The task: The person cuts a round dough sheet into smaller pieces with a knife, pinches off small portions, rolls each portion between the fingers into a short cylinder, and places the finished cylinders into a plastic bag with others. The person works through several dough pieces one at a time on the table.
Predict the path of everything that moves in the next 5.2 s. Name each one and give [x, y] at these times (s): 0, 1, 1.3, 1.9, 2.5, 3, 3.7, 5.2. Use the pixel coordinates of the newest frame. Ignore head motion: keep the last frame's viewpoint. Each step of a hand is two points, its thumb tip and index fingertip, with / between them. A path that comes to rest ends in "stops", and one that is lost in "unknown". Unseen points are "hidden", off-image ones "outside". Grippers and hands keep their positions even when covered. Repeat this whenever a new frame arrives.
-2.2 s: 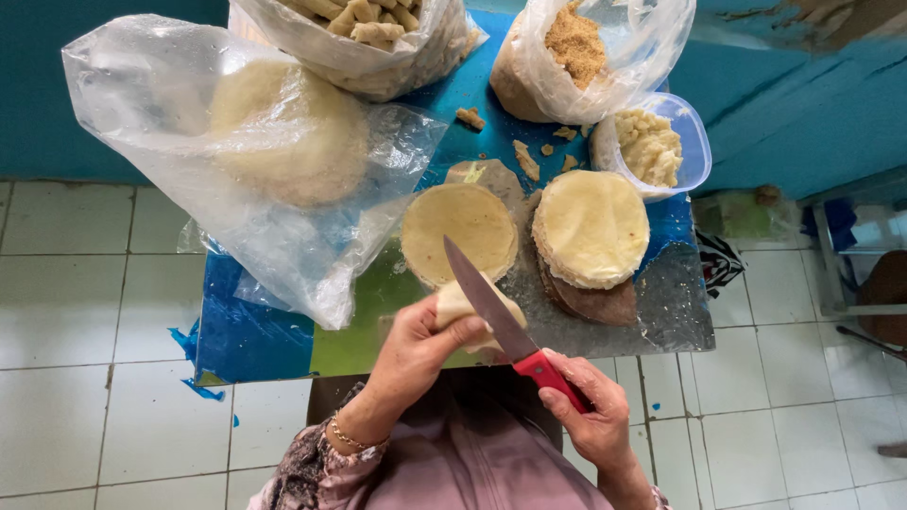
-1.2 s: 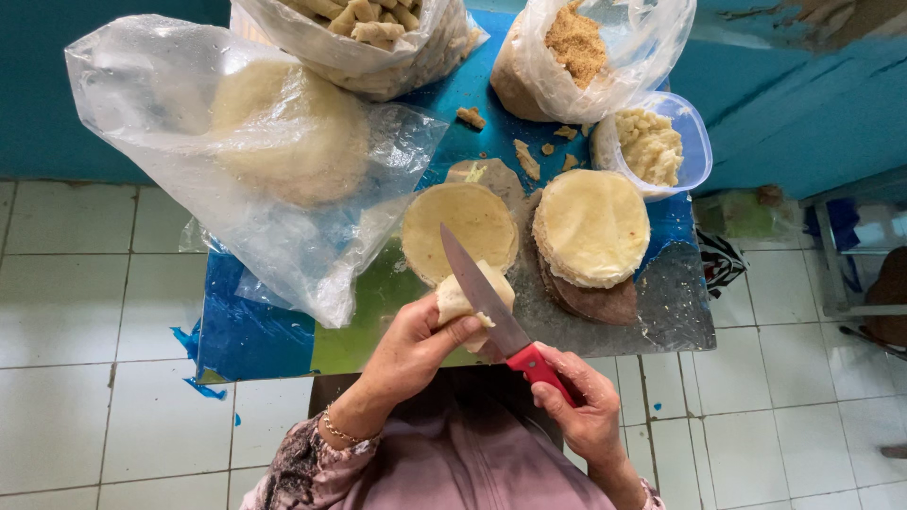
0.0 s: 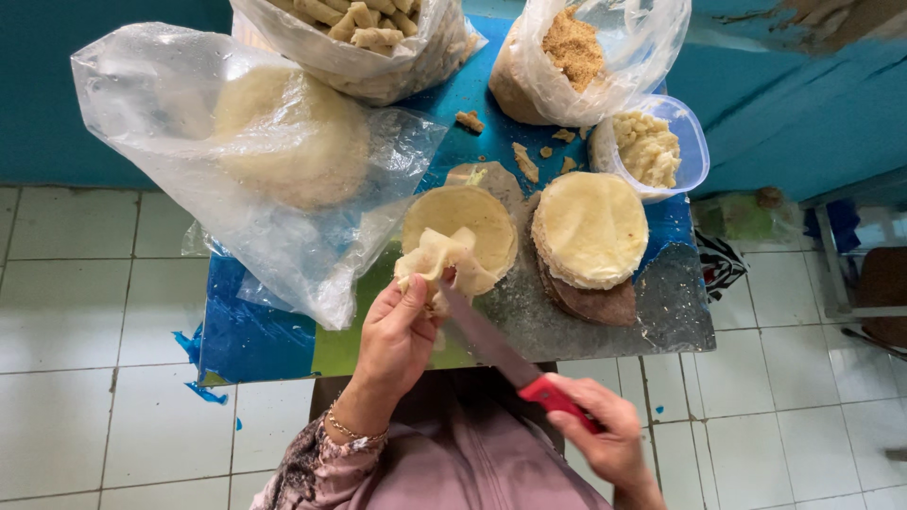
red-handled knife: [519, 371] [662, 299] stops
single round dough sheet: [442, 264] [474, 305] [478, 308] [463, 315] [491, 332] [489, 342] [486, 338] [598, 227]
left hand: [414, 282]/[441, 268] [454, 299]/[477, 289] [467, 313]/[486, 295] [469, 327]/[471, 306] [474, 349]/[485, 327] [476, 344]/[480, 328] [466, 346]/[473, 319] [568, 198]/[569, 175]
right hand: [550, 417]/[553, 380] [684, 292]/[702, 277] [505, 334]/[506, 313] [491, 328]/[505, 280] [520, 332]/[518, 312] [509, 334]/[507, 315] [509, 327]/[507, 308] [637, 213]/[642, 186]

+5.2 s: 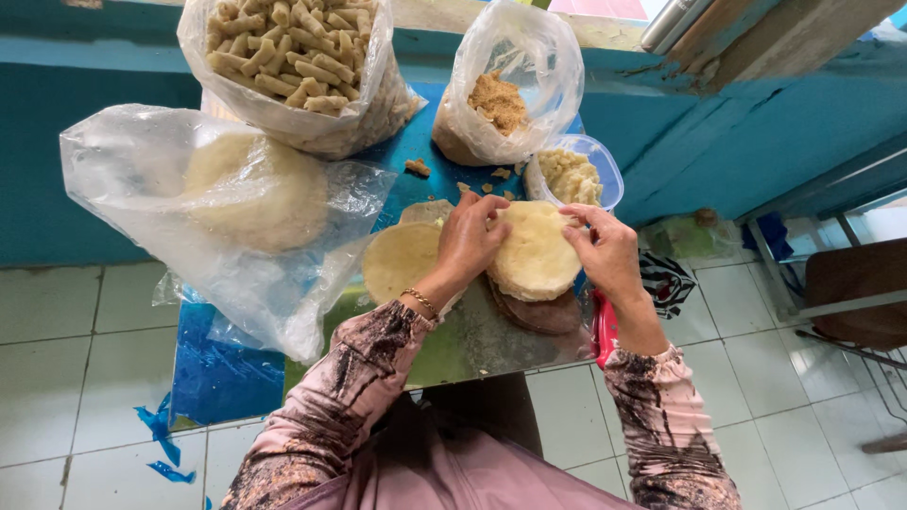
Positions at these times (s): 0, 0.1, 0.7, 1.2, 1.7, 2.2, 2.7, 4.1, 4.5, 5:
thin stack of round dough sheets: [401, 262] [401, 262] [409, 264] [396, 267] [399, 290] [397, 293] [394, 322] [393, 338] [395, 339] [404, 335]
left hand: [507, 223]/[505, 203] [506, 220]/[505, 202] [408, 295]/[408, 289] [384, 314]/[389, 295] [405, 330]/[406, 329] [404, 335]/[402, 336] [396, 327]/[390, 310] [364, 333]/[364, 320] [367, 333]/[367, 321] [393, 344]/[398, 336]
right hand: [565, 229]/[566, 207] [565, 225]/[566, 204] [433, 306]/[430, 290] [426, 290]/[426, 284] [422, 332]/[422, 322] [428, 320]/[427, 319] [441, 306]/[431, 306] [511, 267]/[517, 254] [514, 258]/[518, 255] [469, 301]/[480, 266]

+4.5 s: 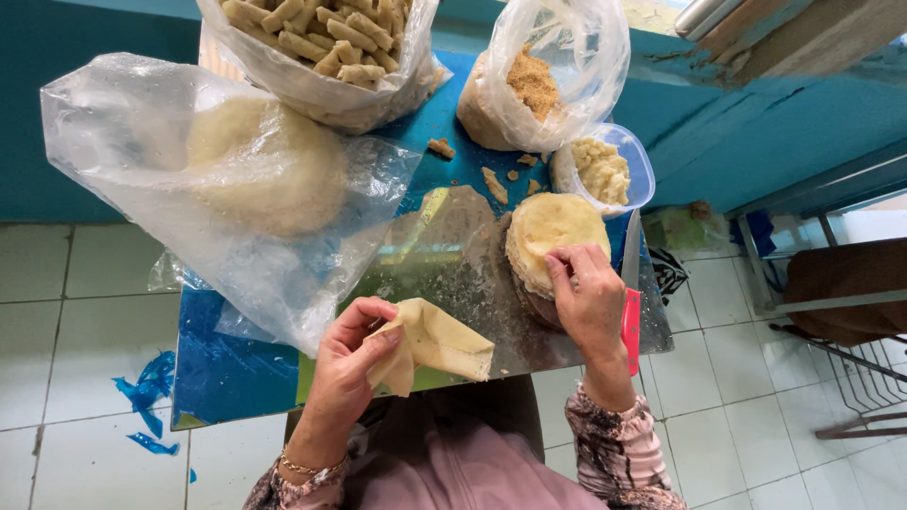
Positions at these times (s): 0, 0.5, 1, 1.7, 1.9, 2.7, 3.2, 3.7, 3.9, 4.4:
thin stack of round dough sheets: [428, 344] [444, 344] [440, 370] [312, 324] [357, 334] [547, 349] [573, 301] [636, 214] [581, 235] [557, 240]
single round dough sheet: hidden hidden hidden [634, 270] [572, 215] hidden hidden hidden hidden hidden
left hand: [391, 332]/[391, 319] [422, 347]/[428, 339] [419, 370]/[426, 355] [297, 306]/[290, 294] [319, 317]/[315, 303] [554, 347]/[561, 340] [622, 276]/[623, 272] [608, 210]/[605, 191] [574, 197]/[568, 191] [534, 202]/[531, 191]
right hand: [549, 258]/[553, 255] [503, 304]/[518, 268] [472, 348]/[466, 339] [658, 239]/[657, 239] [574, 243]/[576, 238] [586, 328]/[572, 270] [615, 293]/[602, 272] [661, 217]/[664, 207] [617, 213]/[616, 205] [593, 211]/[596, 206]

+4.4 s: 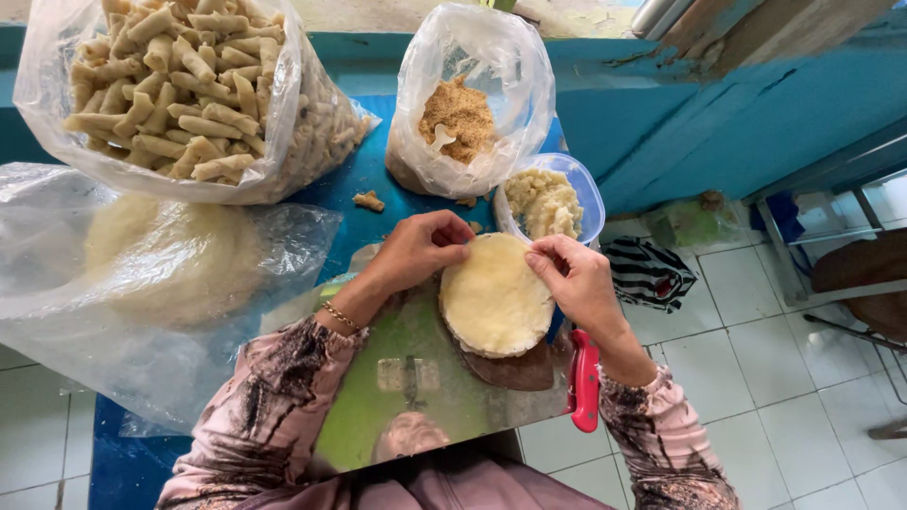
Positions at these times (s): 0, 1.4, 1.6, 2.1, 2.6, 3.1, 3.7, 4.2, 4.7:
red-handled knife: [585, 361] [523, 327] [505, 284] [487, 278] [547, 293] [520, 309] [509, 302] [448, 336] [465, 343]
thick stack of dough sheets: [496, 300] [416, 306] [414, 309] [420, 310] [481, 305] [444, 322] [435, 326] [443, 327] [443, 327]
round wooden cutting board: [512, 368] [481, 354] [445, 333] stops
left hand: [467, 252]/[466, 238] [461, 383]/[433, 302] [452, 386]/[422, 307] [399, 330]/[360, 313] [461, 317]/[433, 291] [416, 332]/[388, 252] [422, 349]/[394, 298] [406, 365]/[369, 311] [402, 352]/[379, 306]
right hand: [529, 257]/[534, 250] [528, 362]/[535, 315] [493, 318]/[505, 287] [475, 311]/[491, 288] [536, 302]/[523, 284] [483, 332]/[506, 318] [491, 337]/[522, 306] [507, 390]/[490, 352] [520, 391]/[486, 351]

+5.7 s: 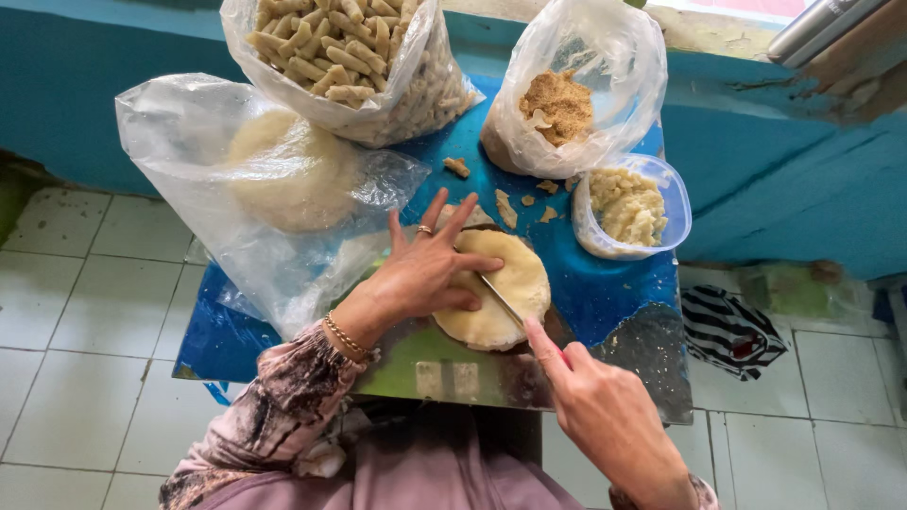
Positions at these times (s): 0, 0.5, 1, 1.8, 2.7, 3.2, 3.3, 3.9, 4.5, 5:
red-handled knife: [519, 317] [517, 309] [518, 322] [582, 398] [489, 268] [523, 320] [527, 331] [631, 444] hidden hidden
left hand: [473, 316]/[497, 270] [471, 314]/[500, 268] [472, 318]/[502, 271] [479, 319]/[507, 274] [481, 321]/[485, 287] [480, 319]/[482, 287] [481, 318]/[483, 285] [472, 310]/[470, 277] [478, 288]/[454, 262] [472, 290]/[451, 257]
right hand: [561, 379]/[529, 313] [576, 393]/[534, 319] [582, 400]/[538, 324] outside/[642, 463] [558, 372]/[529, 309] [599, 424]/[557, 350] [611, 434]/[561, 357] outside/[672, 480] [527, 289]/[527, 248] [503, 277]/[501, 233]

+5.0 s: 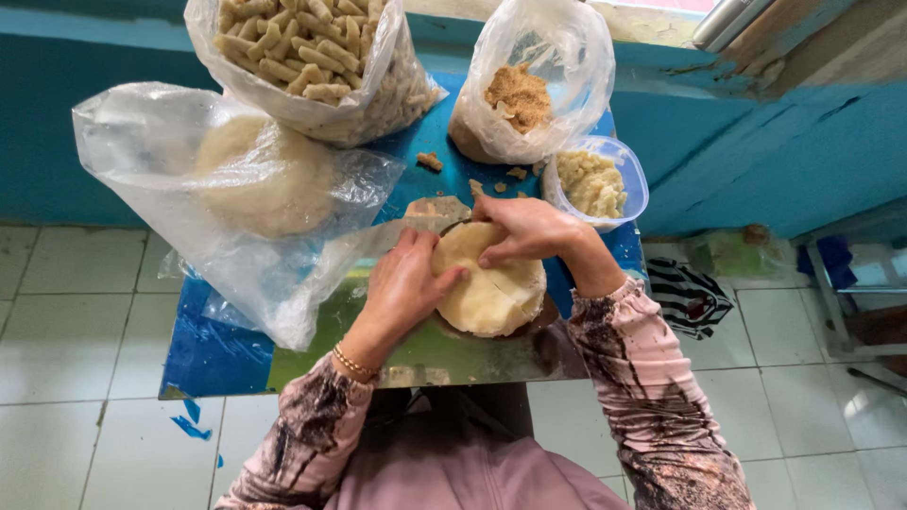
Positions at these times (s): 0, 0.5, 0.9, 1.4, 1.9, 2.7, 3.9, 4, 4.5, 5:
red-handled knife: hidden [582, 297] [582, 297] [582, 297] [574, 249] [530, 285] [583, 280] [586, 284] [599, 306] [600, 318]
thick stack of dough sheets: [489, 279] [489, 281] [495, 295] [483, 274] [491, 263] [491, 263] [491, 263] [491, 263] [512, 268] [547, 279]
left hand: [462, 275]/[437, 246] [466, 281]/[452, 244] [464, 302]/[473, 262] [458, 273]/[433, 218] [455, 262]/[435, 225] [452, 258]/[430, 221] [367, 305]/[353, 272] [416, 283]/[407, 260] [479, 256]/[468, 232] [545, 260]/[536, 213]
right hand: [488, 260]/[481, 219] [500, 271]/[481, 227] [518, 288]/[500, 252] [576, 291]/[586, 258] [619, 348]/[618, 303] [626, 396]/[571, 324] [591, 332]/[601, 297] stops

